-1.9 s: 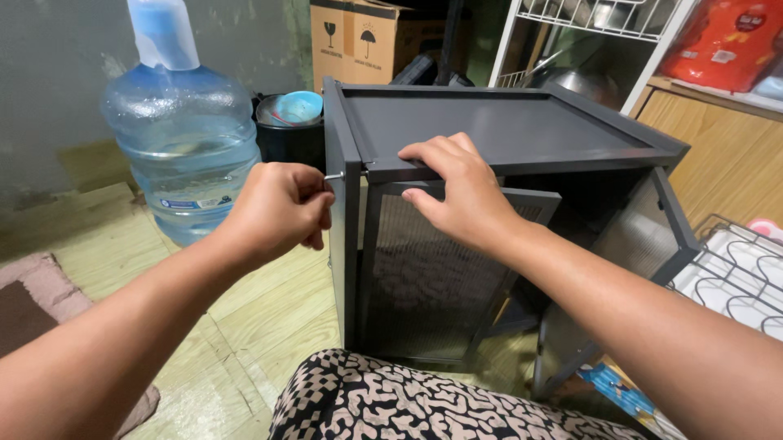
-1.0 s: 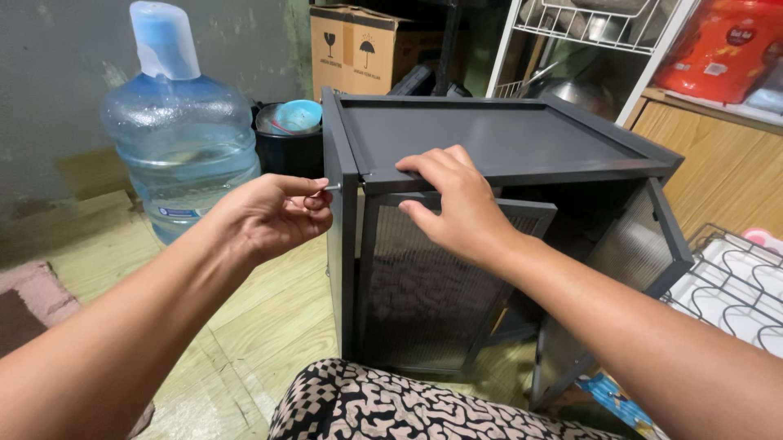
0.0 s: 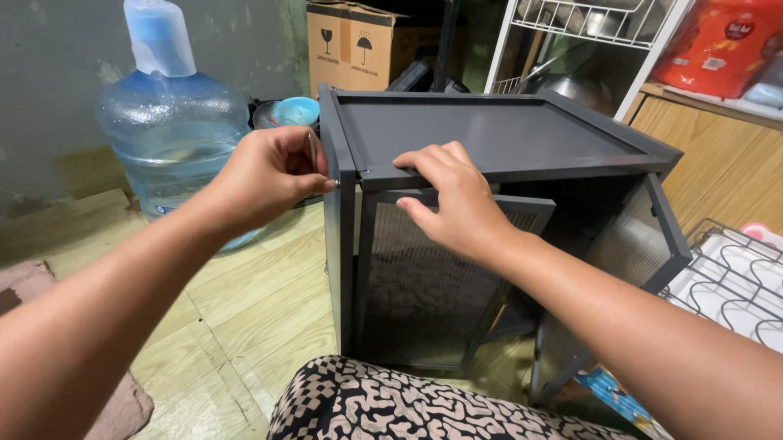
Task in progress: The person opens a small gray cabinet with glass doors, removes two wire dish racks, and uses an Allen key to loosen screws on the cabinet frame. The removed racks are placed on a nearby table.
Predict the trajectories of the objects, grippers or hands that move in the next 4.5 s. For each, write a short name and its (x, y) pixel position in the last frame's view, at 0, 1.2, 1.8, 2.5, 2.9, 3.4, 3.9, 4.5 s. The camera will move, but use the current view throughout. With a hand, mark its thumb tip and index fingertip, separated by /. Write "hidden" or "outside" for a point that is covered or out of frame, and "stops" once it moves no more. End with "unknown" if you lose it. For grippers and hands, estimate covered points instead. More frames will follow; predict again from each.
silver L-shaped Allen key: (314, 160) (314, 165) (317, 175) (323, 182) (324, 182) (320, 209) (325, 208) (329, 195)
left hand: (332, 184)/(320, 178) (324, 169)/(321, 186) (322, 163)/(316, 179) (322, 192)/(319, 171) (330, 192)/(320, 182) (331, 179)/(321, 205) (313, 210)/(327, 189) (330, 200)/(318, 192)

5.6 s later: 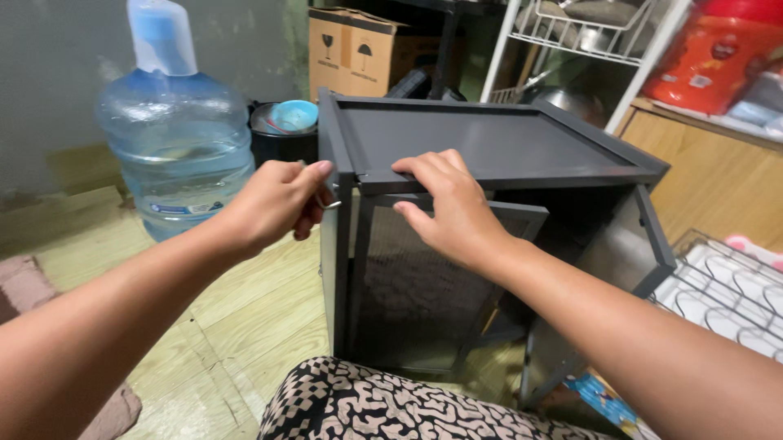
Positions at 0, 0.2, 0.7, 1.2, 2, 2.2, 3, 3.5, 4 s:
silver L-shaped Allen key: (327, 204) (313, 193) (327, 181) (328, 186) (328, 188) (327, 183) (344, 204) (322, 205) (325, 204)
left hand: (326, 163)/(325, 205) (318, 162)/(317, 199) (337, 163)/(320, 192) (329, 168)/(318, 199) (331, 174)/(312, 189) (330, 168)/(314, 172) (345, 218)/(335, 200) (325, 202)/(322, 210) (328, 194)/(327, 205)

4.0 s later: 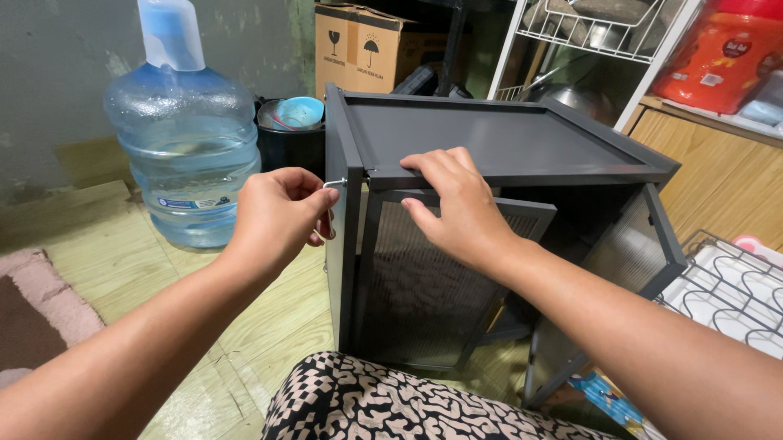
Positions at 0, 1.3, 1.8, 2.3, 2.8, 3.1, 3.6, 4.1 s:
silver L-shaped Allen key: (329, 200) (333, 203) (320, 203) (320, 201) (332, 202) (332, 204) (328, 177) (326, 181)
left hand: (332, 190)/(330, 201) (336, 178)/(337, 201) (333, 185)/(323, 196) (323, 211)/(329, 183) (333, 210)/(326, 192) (341, 222)/(318, 199) (334, 138)/(327, 189) (335, 151)/(326, 180)
right hand: (407, 204)/(406, 165) (403, 205)/(404, 167) (332, 230)/(331, 217) (330, 224)/(338, 220) (384, 211)/(402, 170) (398, 205)/(411, 176) (400, 196)/(410, 173) (399, 197)/(408, 172)

